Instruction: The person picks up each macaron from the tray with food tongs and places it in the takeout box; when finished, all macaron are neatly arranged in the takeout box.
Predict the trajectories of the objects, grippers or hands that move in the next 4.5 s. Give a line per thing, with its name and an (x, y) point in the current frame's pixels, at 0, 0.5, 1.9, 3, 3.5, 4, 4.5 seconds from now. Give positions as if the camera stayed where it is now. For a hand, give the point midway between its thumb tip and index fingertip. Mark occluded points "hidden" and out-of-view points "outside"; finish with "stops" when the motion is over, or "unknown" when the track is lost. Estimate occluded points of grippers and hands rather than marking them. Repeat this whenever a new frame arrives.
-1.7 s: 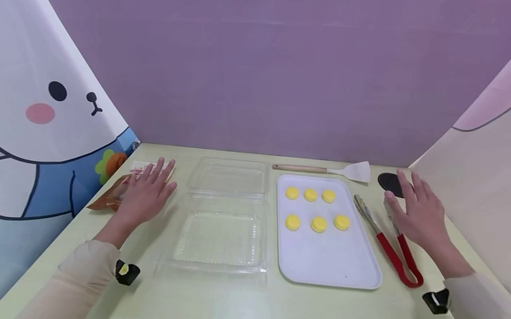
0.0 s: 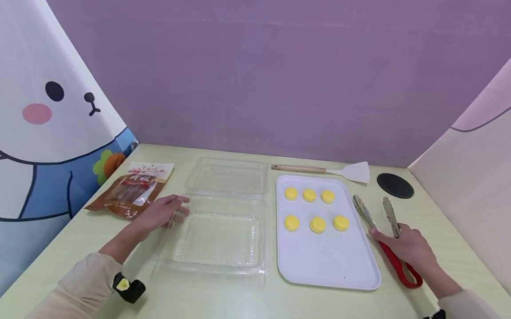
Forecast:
red-handled metal tongs: (387, 237) (387, 238) (400, 223) (388, 233) (390, 236) (390, 231) (377, 212)
yellow macaron: (341, 222) (341, 222) (341, 222) (341, 222) (341, 222) (341, 216) (326, 199)
right hand: (384, 233) (382, 235) (394, 223) (383, 238) (386, 243) (385, 237) (372, 217)

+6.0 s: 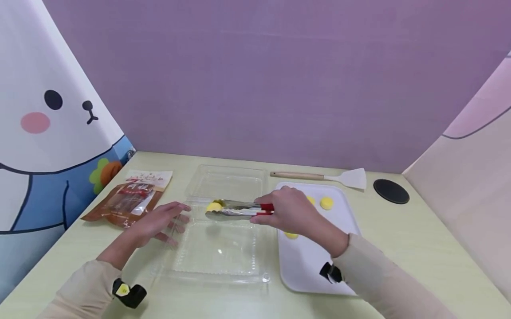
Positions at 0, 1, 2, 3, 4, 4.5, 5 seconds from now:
red-handled metal tongs: (259, 209) (237, 225) (288, 207) (362, 229) (366, 242) (365, 240) (356, 223)
yellow macaron: (214, 208) (196, 230) stops
yellow macaron: (319, 232) (319, 232) (319, 232) (319, 232) (319, 232) (320, 229) (309, 214)
right hand: (252, 217) (230, 230) (282, 211) (357, 232) (361, 247) (360, 244) (350, 228)

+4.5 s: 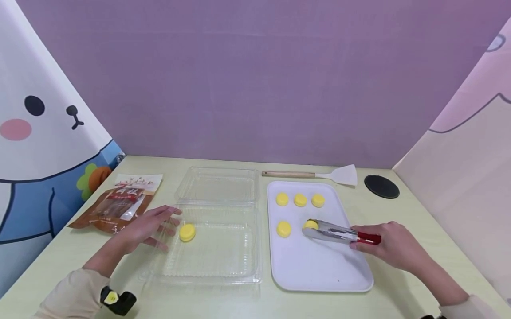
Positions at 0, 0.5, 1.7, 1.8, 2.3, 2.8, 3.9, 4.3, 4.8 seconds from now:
red-handled metal tongs: (355, 236) (345, 219) (267, 208) (262, 210) (251, 216) (250, 219) (310, 205) (324, 215) (330, 229)
yellow macaron: (311, 227) (299, 212) (226, 214) (222, 217) (214, 225) (215, 231) stops
right hand: (351, 240) (340, 224) (264, 217) (259, 219) (251, 228) (247, 230) (304, 209) (319, 219) (325, 232)

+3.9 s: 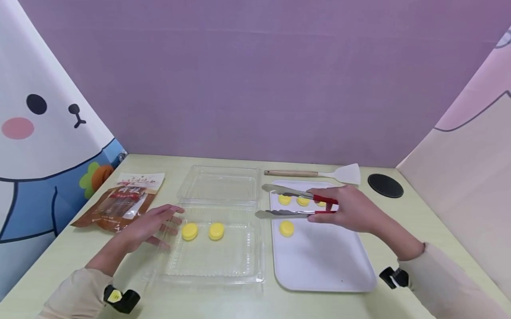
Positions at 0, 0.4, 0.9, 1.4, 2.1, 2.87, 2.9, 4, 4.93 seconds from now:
red-handled metal tongs: (313, 205) (327, 215) (333, 229) (332, 231) (333, 229) (332, 222) (331, 221) (337, 226) (326, 223)
yellow macaron: (287, 229) (287, 229) (287, 229) (287, 229) (289, 222) (292, 219) (291, 219) (289, 223) (281, 226)
right hand: (307, 209) (323, 219) (328, 232) (327, 236) (329, 233) (326, 226) (326, 226) (333, 231) (321, 228)

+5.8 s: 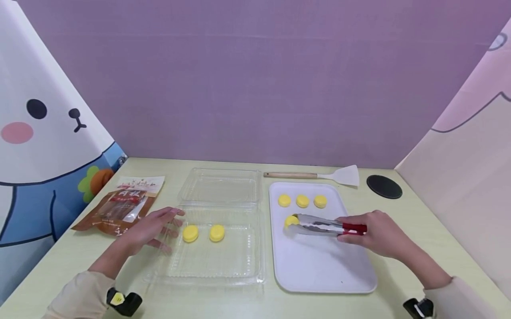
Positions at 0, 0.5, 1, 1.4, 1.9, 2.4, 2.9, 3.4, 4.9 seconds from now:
red-handled metal tongs: (341, 228) (331, 209) (294, 210) (276, 215) (274, 216) (291, 212) (326, 205) (348, 207) (358, 212)
yellow macaron: (291, 222) (278, 207) (247, 218) (238, 226) (240, 233) stops
right hand: (336, 232) (326, 214) (290, 218) (277, 225) (270, 227) (286, 218) (321, 208) (345, 210) (354, 216)

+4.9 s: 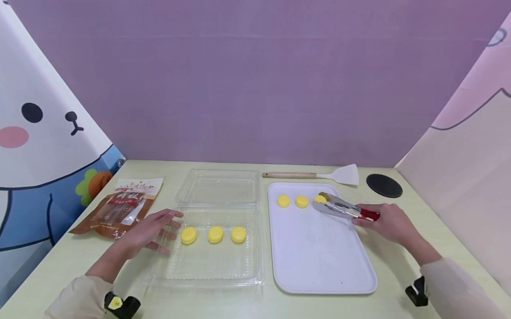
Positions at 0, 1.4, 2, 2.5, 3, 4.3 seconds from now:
red-handled metal tongs: (358, 212) (343, 207) (293, 213) (251, 224) (226, 238) (233, 234)
yellow macaron: (320, 200) (297, 199) (245, 212) (203, 228) (180, 250) (178, 258)
right hand: (354, 216) (337, 211) (287, 219) (245, 229) (219, 246) (226, 239)

